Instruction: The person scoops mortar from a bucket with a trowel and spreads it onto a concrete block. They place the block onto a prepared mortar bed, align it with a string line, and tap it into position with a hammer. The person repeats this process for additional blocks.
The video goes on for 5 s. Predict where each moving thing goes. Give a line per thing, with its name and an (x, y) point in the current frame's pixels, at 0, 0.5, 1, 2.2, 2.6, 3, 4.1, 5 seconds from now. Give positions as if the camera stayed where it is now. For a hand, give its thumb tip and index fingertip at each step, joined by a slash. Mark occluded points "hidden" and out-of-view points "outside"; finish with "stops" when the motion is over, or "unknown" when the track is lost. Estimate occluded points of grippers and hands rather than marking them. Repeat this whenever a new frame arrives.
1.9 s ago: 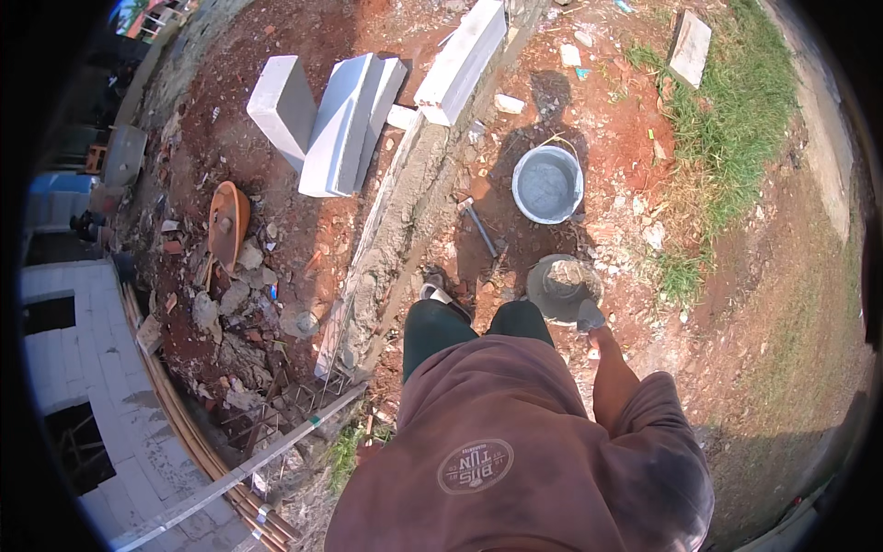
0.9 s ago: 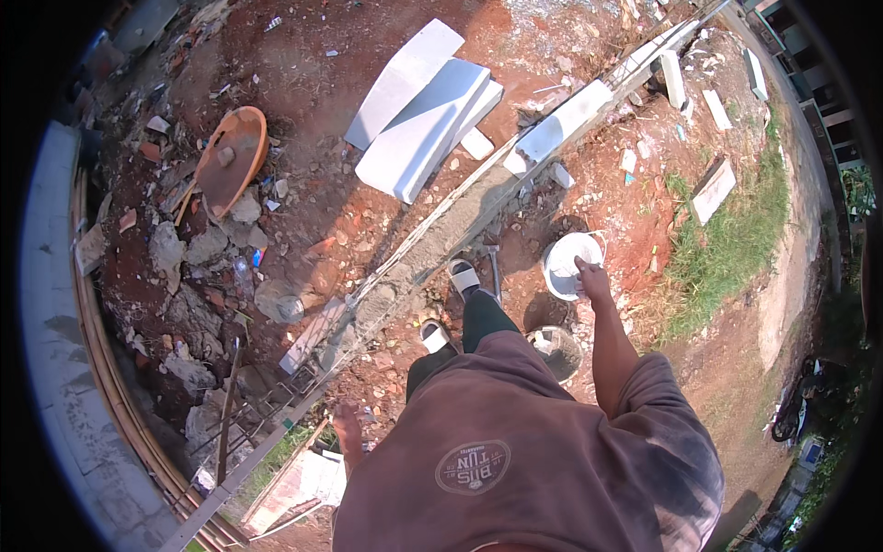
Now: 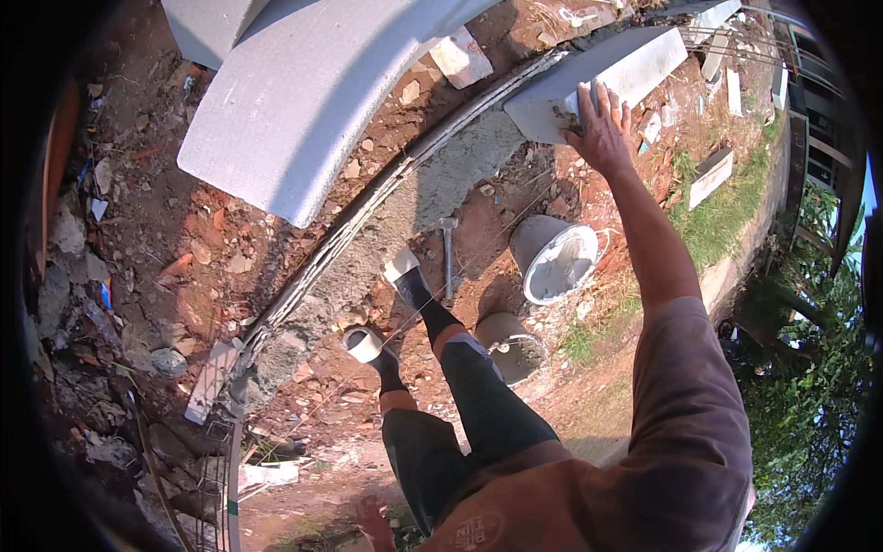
light grey concrete block: (211, 26) (211, 26) (211, 26) outside (256, 110) (218, 198) (304, 472) (506, 450)
left hand: (364, 499)/(365, 496) (378, 499)/(380, 497) (386, 496)/(389, 493) (320, 446)/(334, 400) (85, 407)/(130, 263) (107, 454)/(131, 359) outside outside/(437, 538)
right hand: (566, 132)/(583, 83) (559, 83)/(583, 49) (574, 131)/(587, 94) unknown

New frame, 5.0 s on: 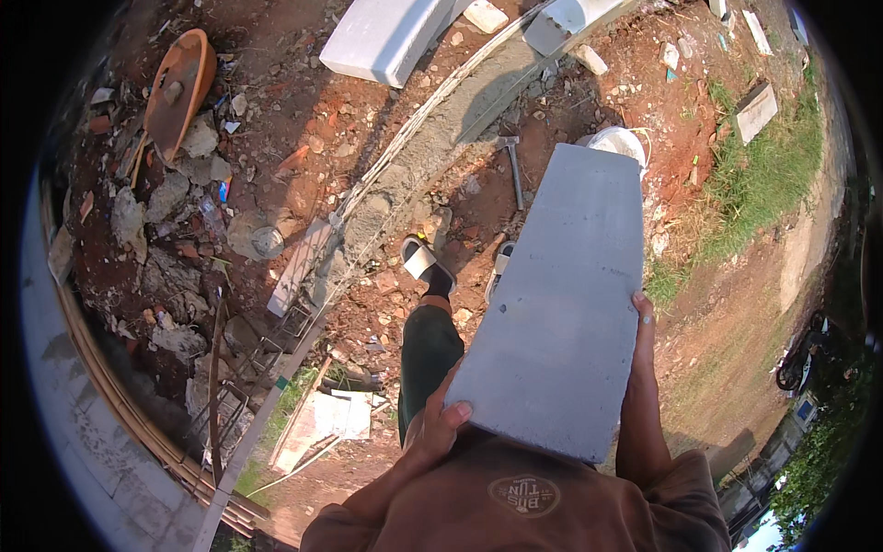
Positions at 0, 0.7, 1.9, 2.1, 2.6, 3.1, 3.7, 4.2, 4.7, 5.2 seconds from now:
light grey concrete block: (563, 304) (483, 267) (450, 236) (439, 237) (431, 233) (441, 227) stops
wooden-handled trowel: hidden hidden (572, 252) (569, 253) (658, 200) (613, 160) (599, 176) (619, 187) (579, 195) (423, 271)
left hand: (462, 405)/(469, 362) (405, 317)/(422, 306) (415, 314)/(383, 316) (409, 313)/(379, 314) (399, 320)/(370, 320) (403, 322)/(380, 315) (383, 319)/(365, 315) (379, 318)/(362, 314) (374, 327)/(371, 316) (382, 328)/(389, 303)
right hand: (635, 292)/(615, 288) (489, 249)/(527, 247) (573, 253)/(588, 249) (567, 256)/(577, 246) (684, 240)/(689, 235) (619, 171)/(623, 167) (606, 190)/(611, 189) (627, 206)/(628, 210) (600, 213)/(600, 207) (459, 260)/(448, 253)

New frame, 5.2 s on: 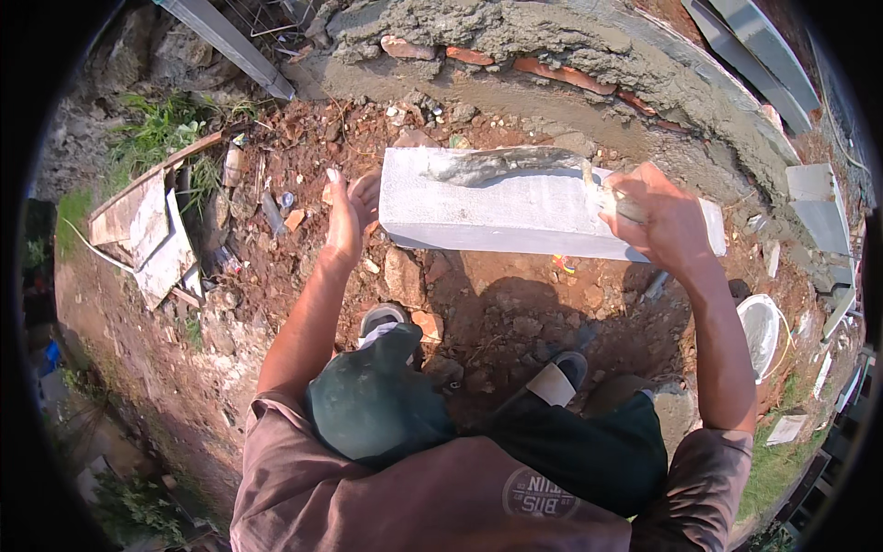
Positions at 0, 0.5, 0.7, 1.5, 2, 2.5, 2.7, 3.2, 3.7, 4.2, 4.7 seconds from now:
wooden-handled trowel: (538, 166) (610, 224) (542, 208) (650, 253) (494, 200) (473, 224) (488, 285) (493, 242) (648, 250) (478, 200) (642, 212)
left hand: (333, 170)/(381, 171) (343, 176)/(388, 177) (346, 179)/(393, 178) (345, 180)/(390, 182) (345, 182)/(397, 183) (348, 182)/(399, 185) (344, 182)/(398, 185) (341, 182)/(388, 184) (343, 184)/(387, 186) (344, 184)/(391, 184) (338, 187)/(379, 186)
right hand: (620, 219)/(620, 189) (636, 298)/(648, 269) (589, 295)/(597, 262) (648, 336)/(661, 308) (530, 303)/(543, 253) (525, 303)/(532, 259) (541, 334)/(544, 291) (556, 306)/(558, 270) (628, 330)/(642, 312) (528, 288)/(537, 236) (634, 292)/(654, 265)

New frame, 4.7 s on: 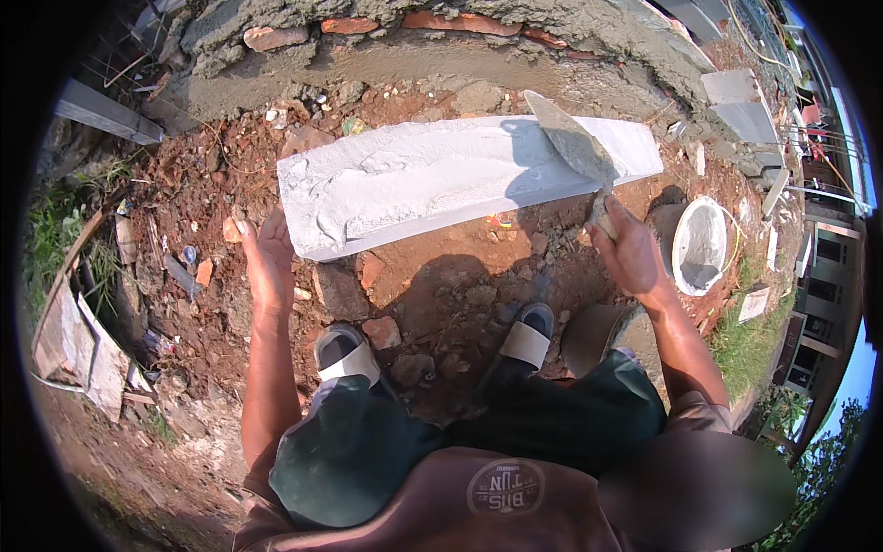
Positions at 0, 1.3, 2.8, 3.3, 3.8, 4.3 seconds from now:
wooden-handled trowel: (579, 152) (696, 264) (576, 218) (699, 258) (686, 268) (644, 211)
left hand: (238, 223)/(282, 203) (238, 145)/(237, 114) (366, 283)/(302, 191) (310, 213)/(271, 194) (326, 222)/(265, 216) (399, 290)/(338, 198)
right hand: (592, 235)/(603, 202) (704, 294)/(692, 294) (598, 287)/(612, 257) (699, 273)/(699, 275) (696, 283)/(682, 283) (642, 279)/(649, 262)

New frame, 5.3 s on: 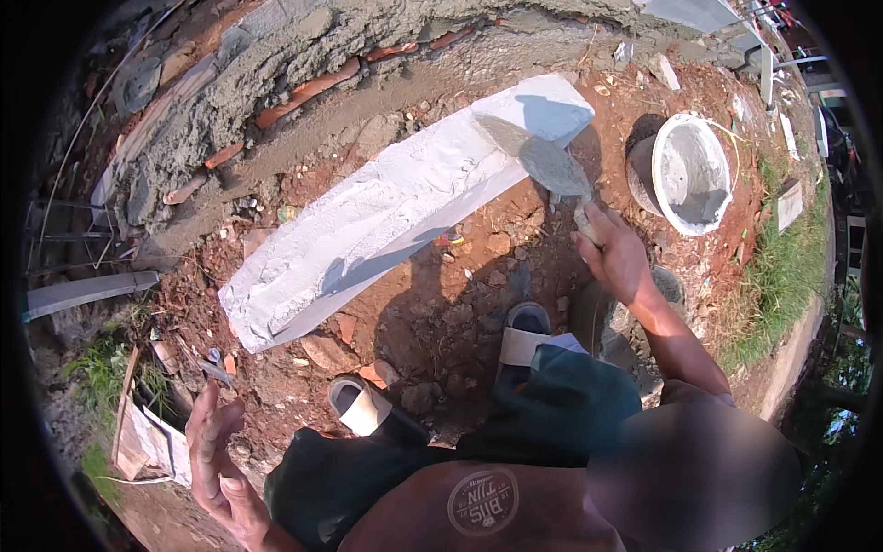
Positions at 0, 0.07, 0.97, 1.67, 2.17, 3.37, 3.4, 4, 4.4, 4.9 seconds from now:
wooden-handled trowel: (549, 166) (535, 180) (440, 187) (581, 93) (626, 137) (677, 188) (674, 179) (617, 125) (594, 104) (457, 173)
left hand: (228, 488)/(212, 404) (230, 482)/(214, 400) (241, 487)/(224, 408) (246, 479)/(225, 393) (254, 438)/(225, 360) (262, 388)/(244, 329) (264, 391)/(246, 331) (255, 447)/(236, 370) (254, 462)/(238, 386) (421, 519)/(407, 467)
right hand: (595, 222)/(601, 187) (569, 254)/(575, 217) (518, 241)/(512, 200) (604, 160)/(609, 130) (627, 201)/(641, 175) (711, 232)/(697, 236) (703, 229)/(688, 232) (636, 206)/(646, 180) (628, 168)/(633, 141) (517, 253)/(522, 206)

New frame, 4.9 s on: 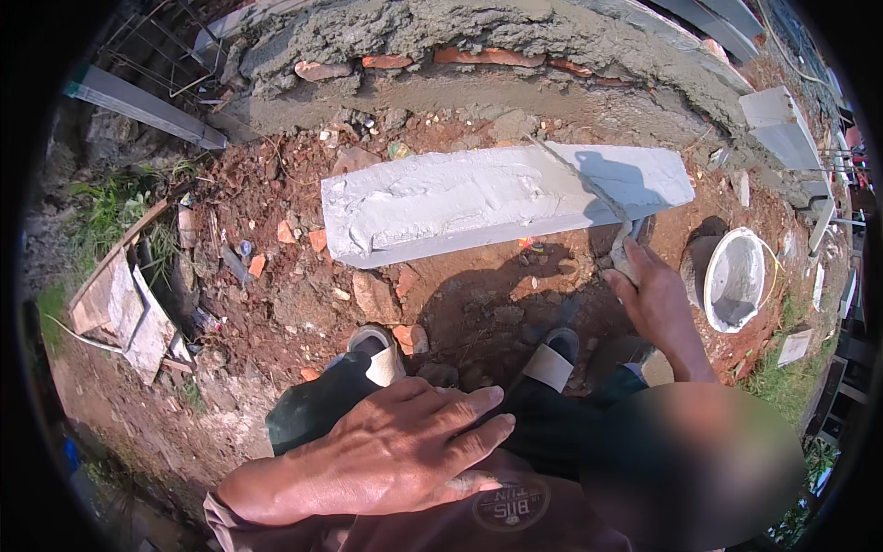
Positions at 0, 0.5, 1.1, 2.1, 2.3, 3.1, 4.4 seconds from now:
wooden-handled trowel: (596, 193) (432, 258) (551, 278) (713, 285) (704, 285) (764, 183) (772, 258)
left hand: (487, 486)/(501, 425) (469, 506)/(487, 448) (461, 482)/(480, 419) (674, 361)/(634, 298) (680, 425)/(647, 354) (660, 330)/(638, 260) (658, 345)/(637, 287)
right hand: (616, 277)/(632, 243) (496, 325)/(495, 287) (576, 333)/(584, 306) (724, 313)/(720, 313) (709, 310)/(706, 311) (767, 217)/(761, 223) (776, 282)/(767, 289)

